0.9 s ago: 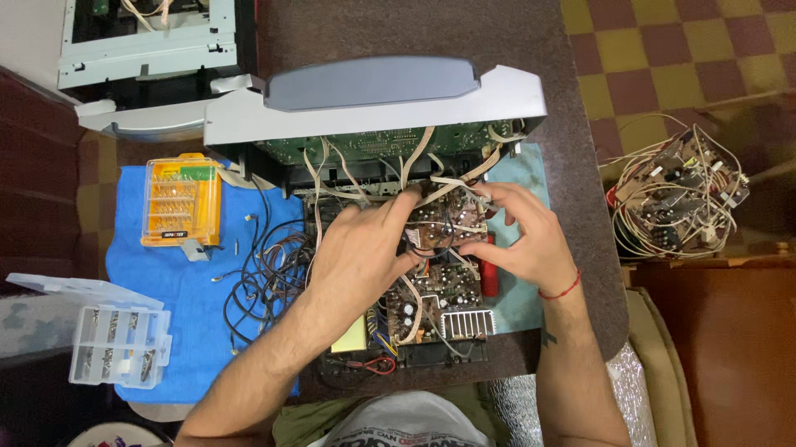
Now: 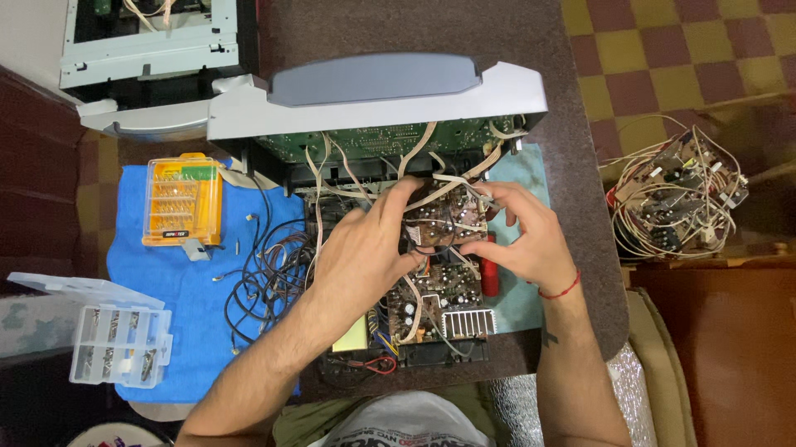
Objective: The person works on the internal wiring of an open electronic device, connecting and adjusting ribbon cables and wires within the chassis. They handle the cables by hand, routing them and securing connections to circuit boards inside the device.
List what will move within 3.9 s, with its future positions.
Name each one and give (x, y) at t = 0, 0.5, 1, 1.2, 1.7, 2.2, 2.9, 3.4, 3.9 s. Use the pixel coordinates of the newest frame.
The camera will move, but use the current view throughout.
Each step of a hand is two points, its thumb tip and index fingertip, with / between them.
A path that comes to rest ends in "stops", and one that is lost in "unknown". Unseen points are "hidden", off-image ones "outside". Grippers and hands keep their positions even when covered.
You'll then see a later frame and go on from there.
small brown circuit board with white wires: (448, 219) (448, 219) (447, 219) (447, 219) (448, 217) (448, 217) (458, 222) (477, 221) (471, 250)
left hand: (418, 257)/(414, 180) (414, 256)/(408, 169) (415, 255)/(409, 171) (413, 256)/(409, 170) (415, 255)/(412, 169) (409, 251)/(411, 167) (394, 239)/(395, 225) (411, 271)/(407, 251) (408, 241)/(402, 248)
right hand: (459, 248)/(476, 189) (458, 246)/(477, 189) (458, 245)/(477, 189) (457, 247)/(478, 190) (457, 244)/(478, 192) (456, 244)/(477, 191) (471, 257)/(496, 193) (507, 260)/(515, 188) (518, 263)/(512, 231)

